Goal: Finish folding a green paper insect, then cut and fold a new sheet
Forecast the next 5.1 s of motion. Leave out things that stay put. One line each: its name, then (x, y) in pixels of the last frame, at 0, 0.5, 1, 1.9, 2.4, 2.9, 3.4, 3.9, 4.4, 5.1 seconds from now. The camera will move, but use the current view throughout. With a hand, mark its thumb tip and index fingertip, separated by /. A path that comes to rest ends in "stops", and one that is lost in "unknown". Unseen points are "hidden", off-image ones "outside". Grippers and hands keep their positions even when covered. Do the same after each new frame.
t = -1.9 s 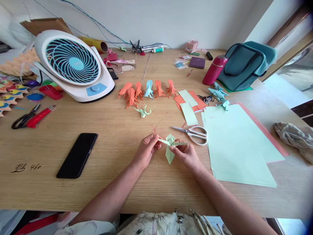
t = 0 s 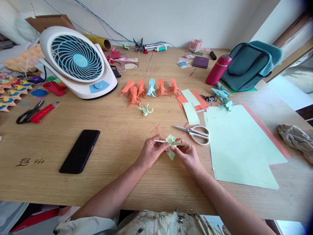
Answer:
partly folded green paper insect: (171, 144) (173, 144) (172, 147) (173, 148) (174, 145) (169, 142) (164, 140) (162, 137) (162, 138) (170, 145)
left hand: (172, 143)/(168, 149) (174, 144)/(170, 146) (173, 146)/(166, 152) (164, 138)/(164, 145) (176, 147)/(172, 147) (173, 145)/(169, 146) (168, 139)/(162, 146) (166, 137)/(161, 144) (166, 138)/(161, 143) (177, 150)/(169, 148)
right hand: (170, 148)/(172, 150) (171, 147)/(175, 151) (170, 151)/(175, 155) (173, 150)/(180, 154) (174, 145)/(176, 149) (173, 144)/(174, 147) (170, 146)/(170, 155) (164, 153)/(167, 160) (174, 146)/(174, 147) (173, 145)/(174, 146)

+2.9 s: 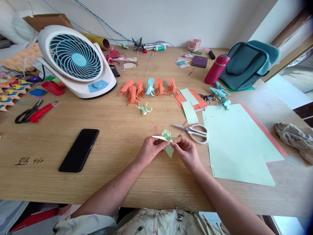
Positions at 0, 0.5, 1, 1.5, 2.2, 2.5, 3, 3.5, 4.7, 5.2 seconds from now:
partly folded green paper insect: (168, 140) (163, 139) (161, 136) (161, 136) (169, 144) (170, 145) (168, 144) (169, 145) (171, 146) (169, 145)
left hand: (172, 143)/(168, 145) (167, 137)/(161, 144) (165, 135)/(159, 142) (165, 137)/(160, 141) (175, 148)/(168, 146) (175, 150)/(165, 147) (172, 143)/(166, 146) (171, 144)/(166, 148) (171, 146)/(172, 147) (172, 145)/(168, 146)
right hand: (171, 143)/(173, 146) (168, 144)/(169, 153) (162, 151)/(166, 158) (172, 144)/(173, 145) (172, 143)/(172, 145) (171, 146)/(172, 149) (169, 146)/(172, 152) (169, 148)/(172, 150) (171, 148)/(175, 153) (169, 148)/(172, 151)

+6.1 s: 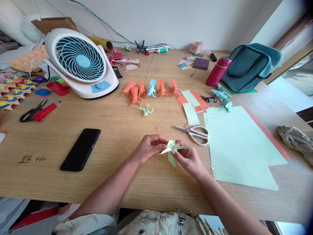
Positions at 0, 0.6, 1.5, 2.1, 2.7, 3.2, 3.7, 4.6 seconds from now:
partly folded green paper insect: (172, 149) (171, 148) (170, 145) (167, 145) (169, 150) (170, 150) (169, 148) (166, 152)
left hand: (169, 147)/(170, 147) (170, 142)/(164, 148) (172, 146)/(176, 142) (170, 142)/(173, 143) (171, 141)/(173, 147) (172, 143)/(172, 147) (173, 144)/(170, 150) (173, 143)/(172, 151)
right hand: (169, 154)/(174, 155) (170, 150)/(173, 154) (170, 149)/(171, 152) (169, 148)/(171, 146) (172, 145)/(172, 143) (172, 144)/(173, 146) stops

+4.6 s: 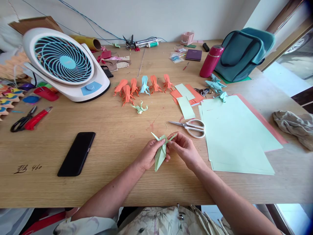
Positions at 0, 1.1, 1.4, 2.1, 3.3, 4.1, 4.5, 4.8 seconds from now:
left hand: (167, 139)/(167, 147) (169, 143)/(167, 148) (170, 144)/(170, 145) (170, 147)/(170, 145) (171, 150)/(170, 150) stops
right hand: (167, 141)/(170, 141) (171, 142)/(170, 145) (174, 145)/(172, 147) (175, 144)/(174, 145) (170, 147)/(173, 151) (170, 147)/(172, 149) (169, 147)/(172, 151) (170, 148)/(172, 152)

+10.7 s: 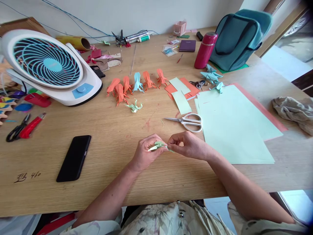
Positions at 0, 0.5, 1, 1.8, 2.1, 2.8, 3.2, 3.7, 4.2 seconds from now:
partly folded green paper insect: (159, 146) (158, 146) (157, 147) (156, 146) (157, 145) (157, 144) (151, 145) stops
left hand: (170, 149)/(167, 148) (169, 150)/(166, 148) (168, 150)/(166, 148) (168, 149)/(166, 148) (167, 148)/(165, 148) (167, 147)/(165, 147) (163, 143)/(160, 146) stops
right hand: (169, 147)/(171, 151) (168, 148)/(171, 151) (169, 149)/(169, 152) (167, 149)/(169, 151) (167, 148)/(169, 151) (167, 149)/(168, 149) (168, 148)/(168, 146) (169, 144)/(169, 147) (169, 143)/(166, 146)

